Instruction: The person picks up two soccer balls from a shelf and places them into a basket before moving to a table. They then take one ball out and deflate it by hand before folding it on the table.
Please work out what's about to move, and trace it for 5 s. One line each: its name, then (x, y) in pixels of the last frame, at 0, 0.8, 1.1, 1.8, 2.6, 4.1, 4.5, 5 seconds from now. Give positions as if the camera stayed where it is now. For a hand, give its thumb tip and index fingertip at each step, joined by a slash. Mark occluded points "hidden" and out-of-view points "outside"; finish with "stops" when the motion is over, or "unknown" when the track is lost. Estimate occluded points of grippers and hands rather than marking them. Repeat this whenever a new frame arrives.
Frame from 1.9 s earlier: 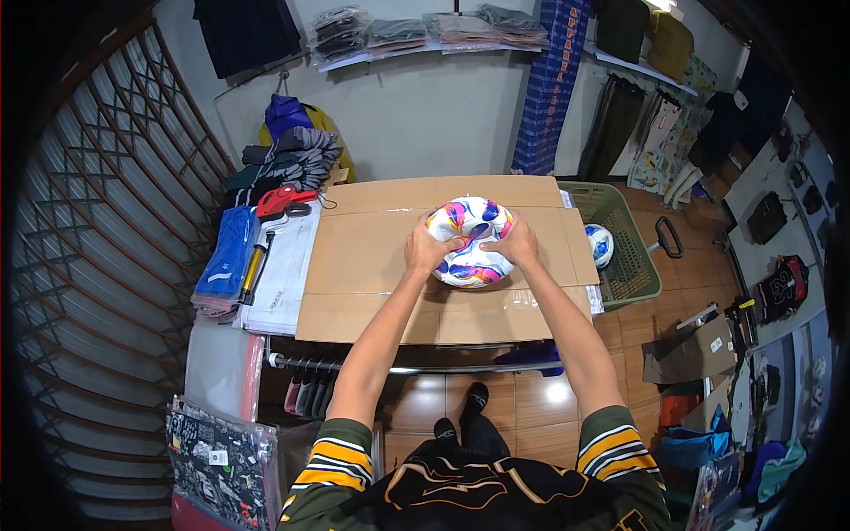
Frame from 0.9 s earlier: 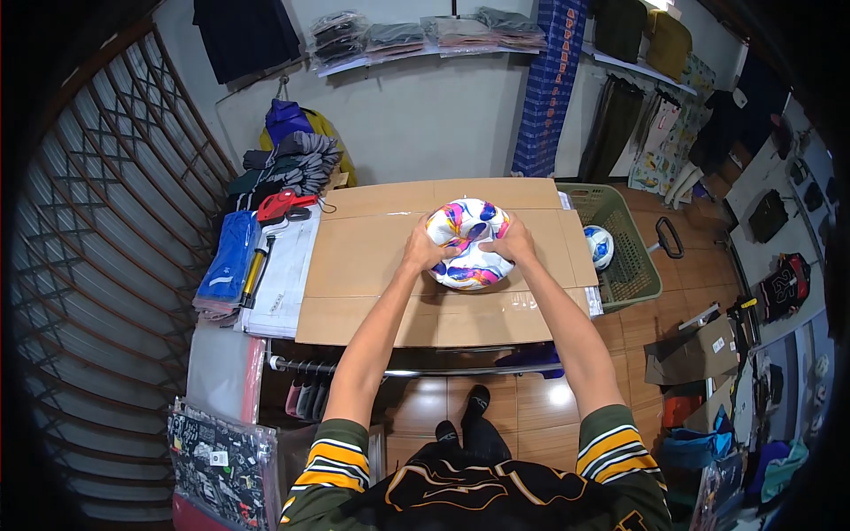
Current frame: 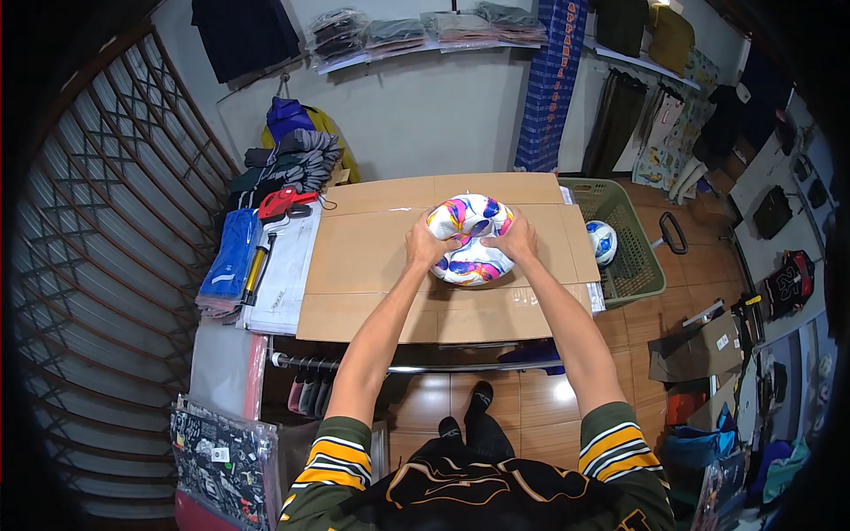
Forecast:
white soccer ball with pink, blue and yellow pattern: (471, 240) (471, 240) (474, 258) (479, 285) (481, 284) (485, 272) stops
left hand: (459, 246)/(440, 211) (459, 244)/(438, 212) (461, 264)/(438, 231) (463, 290)/(442, 260) (471, 300)/(425, 251) (461, 280)/(447, 243) (455, 275)/(445, 243) (456, 269)/(447, 239)
right hand: (485, 244)/(506, 214) (485, 244)/(508, 215) (489, 261)/(513, 231) (495, 289)/(522, 256) (494, 289)/(528, 252) (480, 286)/(483, 254) (461, 273)/(476, 280) (461, 268)/(475, 277)

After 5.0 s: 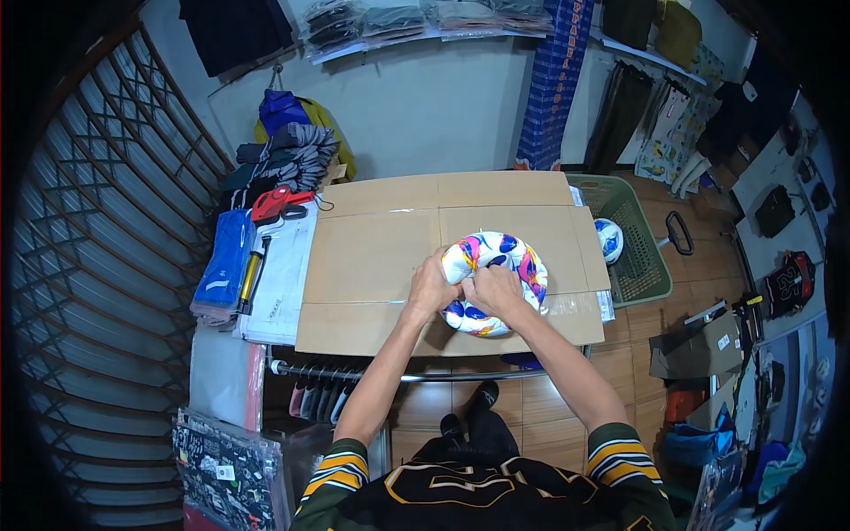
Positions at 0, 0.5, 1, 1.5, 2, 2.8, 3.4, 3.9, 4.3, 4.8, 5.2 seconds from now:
left hand: (463, 282)/(455, 249) (462, 282)/(454, 250) (463, 281)/(454, 249) (463, 281)/(454, 249) (461, 282)/(460, 241) (457, 259)/(455, 243) (449, 254)/(456, 244) stops

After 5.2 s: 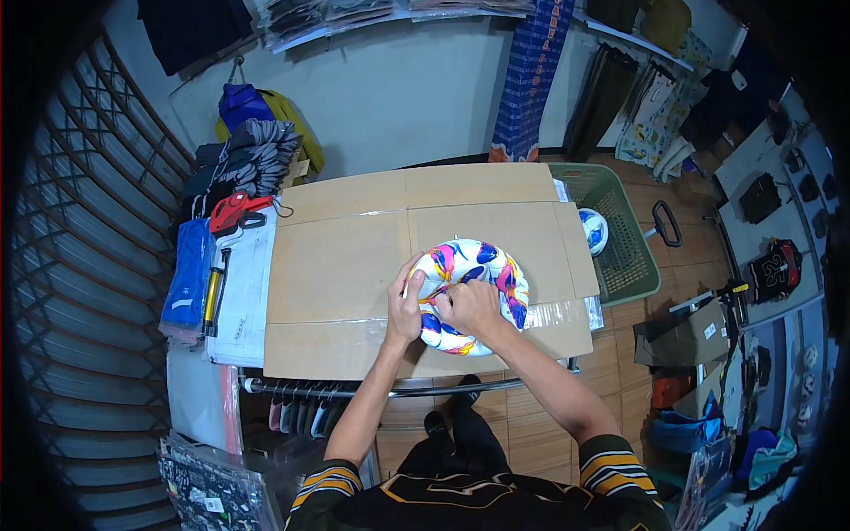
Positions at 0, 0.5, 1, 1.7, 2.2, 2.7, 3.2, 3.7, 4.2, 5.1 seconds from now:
right hand: (442, 296)/(455, 301) (445, 294)/(456, 302) (443, 293)/(456, 299) (435, 280)/(451, 289) stops

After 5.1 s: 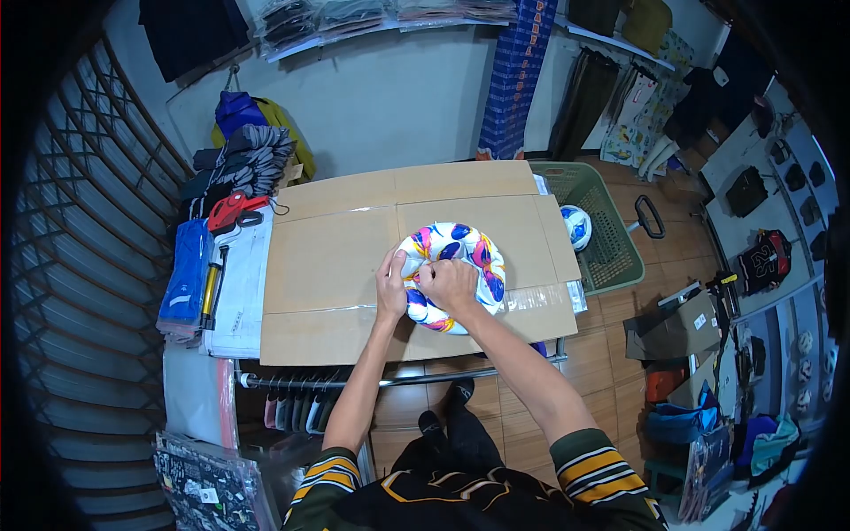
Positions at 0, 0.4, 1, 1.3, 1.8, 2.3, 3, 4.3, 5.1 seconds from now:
left hand: (400, 252)/(410, 246) (399, 252)/(409, 245) (399, 252)/(410, 246) (398, 251)/(412, 251) (399, 252)/(409, 247) (403, 252)/(403, 247) (435, 286)/(432, 282) (442, 263)/(439, 266) (441, 266)/(439, 270)
right hand: (426, 267)/(433, 276) (426, 267)/(434, 277) (427, 267)/(434, 277) (427, 267)/(435, 277) (427, 266)/(435, 277) (426, 264)/(436, 274) (449, 281)/(456, 278) (457, 271)/(457, 270) (457, 271)/(458, 271)

